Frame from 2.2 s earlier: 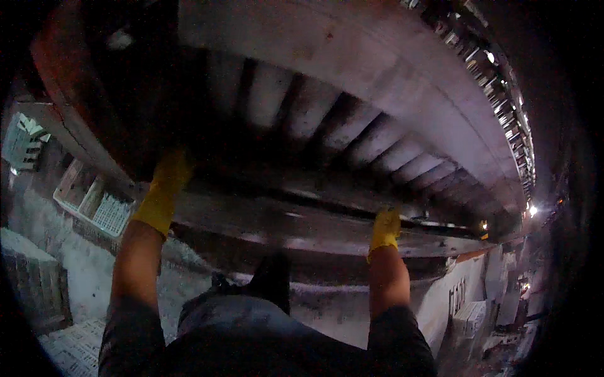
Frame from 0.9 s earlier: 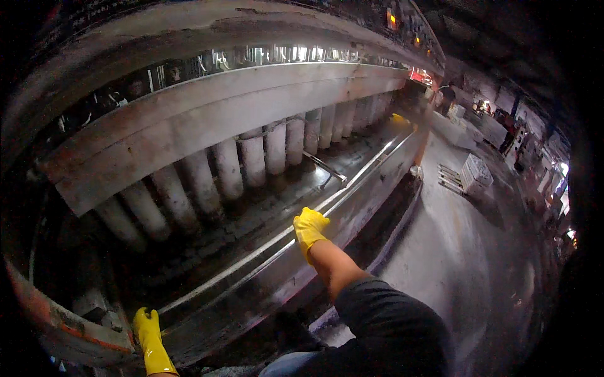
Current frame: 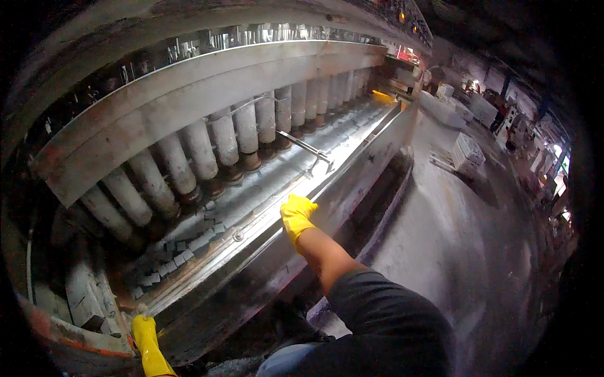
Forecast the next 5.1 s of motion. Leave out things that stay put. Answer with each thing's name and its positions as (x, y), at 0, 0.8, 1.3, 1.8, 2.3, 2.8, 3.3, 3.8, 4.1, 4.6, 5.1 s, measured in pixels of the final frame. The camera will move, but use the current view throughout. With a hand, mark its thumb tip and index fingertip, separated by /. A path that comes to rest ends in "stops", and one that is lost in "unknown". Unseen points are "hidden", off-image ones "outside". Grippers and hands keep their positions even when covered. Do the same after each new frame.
long metal tray: (260, 193) (240, 199) (212, 241) (200, 252) (202, 253) (205, 256) (208, 257) (215, 258) (214, 244) (231, 232) (237, 234)
left hand: (148, 317)/(146, 322) (148, 315)/(144, 318) (150, 313)/(144, 316) (150, 312)/(144, 314) (149, 311)/(143, 314) (147, 312)/(142, 314) (150, 311)/(143, 312) (156, 315)/(146, 308) (158, 310)/(145, 303) (162, 291)/(149, 283) (171, 285)/(159, 280)
right hand: (285, 202)/(292, 200) (285, 203)/(291, 202) (290, 199)/(300, 193) (291, 196)/(301, 190) (290, 197)/(300, 191) (285, 198)/(294, 194) (284, 199)/(288, 196) (288, 201)/(295, 191) (289, 198)/(300, 190) (293, 201)/(302, 193) (297, 202)/(306, 194)

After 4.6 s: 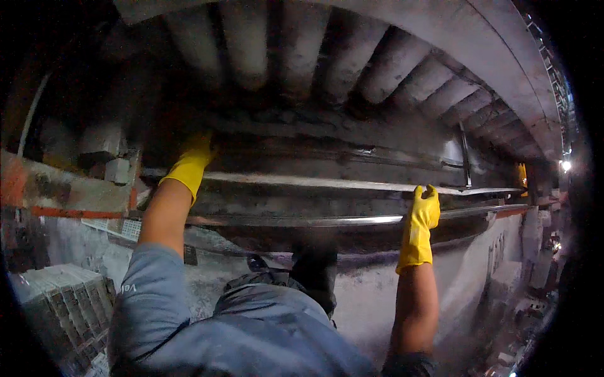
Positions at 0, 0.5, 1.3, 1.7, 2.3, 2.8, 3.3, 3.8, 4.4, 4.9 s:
long metal tray: (340, 149) (343, 155) (332, 152) (331, 148) (334, 148) (334, 154) (334, 150) (337, 167) (326, 166) (330, 165)
left hand: (219, 147)/(211, 128) (232, 142)/(224, 128) (213, 125)/(214, 113) (218, 136)/(217, 124) (215, 130)/(207, 120) (225, 141)/(219, 127) unknown

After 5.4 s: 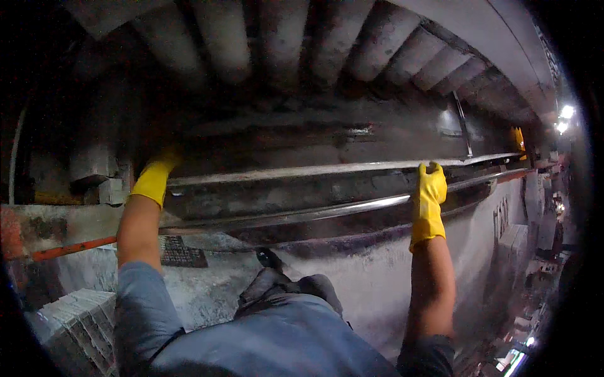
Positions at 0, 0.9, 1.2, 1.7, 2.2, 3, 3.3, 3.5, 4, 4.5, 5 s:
long metal tray: (335, 132) (354, 137) (359, 137) (342, 126) (337, 125) (338, 149) (330, 140) (341, 138) (349, 149) (341, 144) (338, 139)
right hand: (422, 164)/(433, 163) (417, 156)/(426, 157) (416, 154)/(426, 154) (419, 162)/(430, 157) (355, 330)/(357, 324) (341, 313)/(343, 308) (349, 315)/(348, 320) (378, 288)/(377, 291) (433, 161)/(437, 155) (435, 150)/(441, 149) (431, 152)/(441, 149)

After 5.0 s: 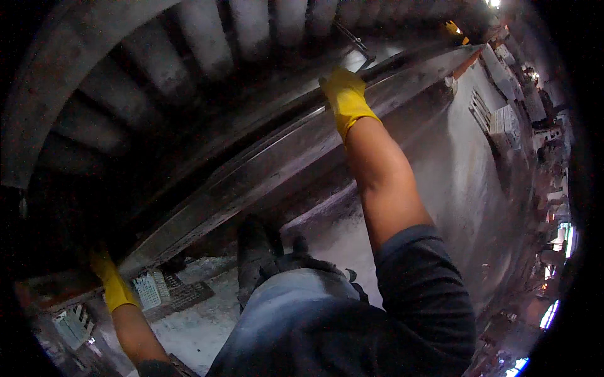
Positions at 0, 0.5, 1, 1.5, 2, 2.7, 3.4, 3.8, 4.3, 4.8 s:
left hand: (101, 248)/(93, 241) (103, 234)/(100, 237) stops

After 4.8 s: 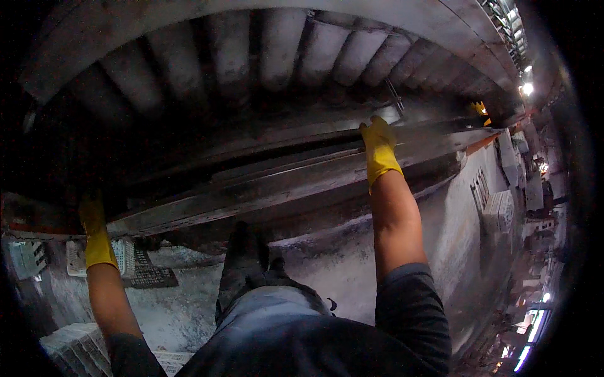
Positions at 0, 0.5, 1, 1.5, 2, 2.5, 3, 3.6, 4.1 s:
long metal tray: (253, 137) (249, 137) (252, 132) (248, 127) stops

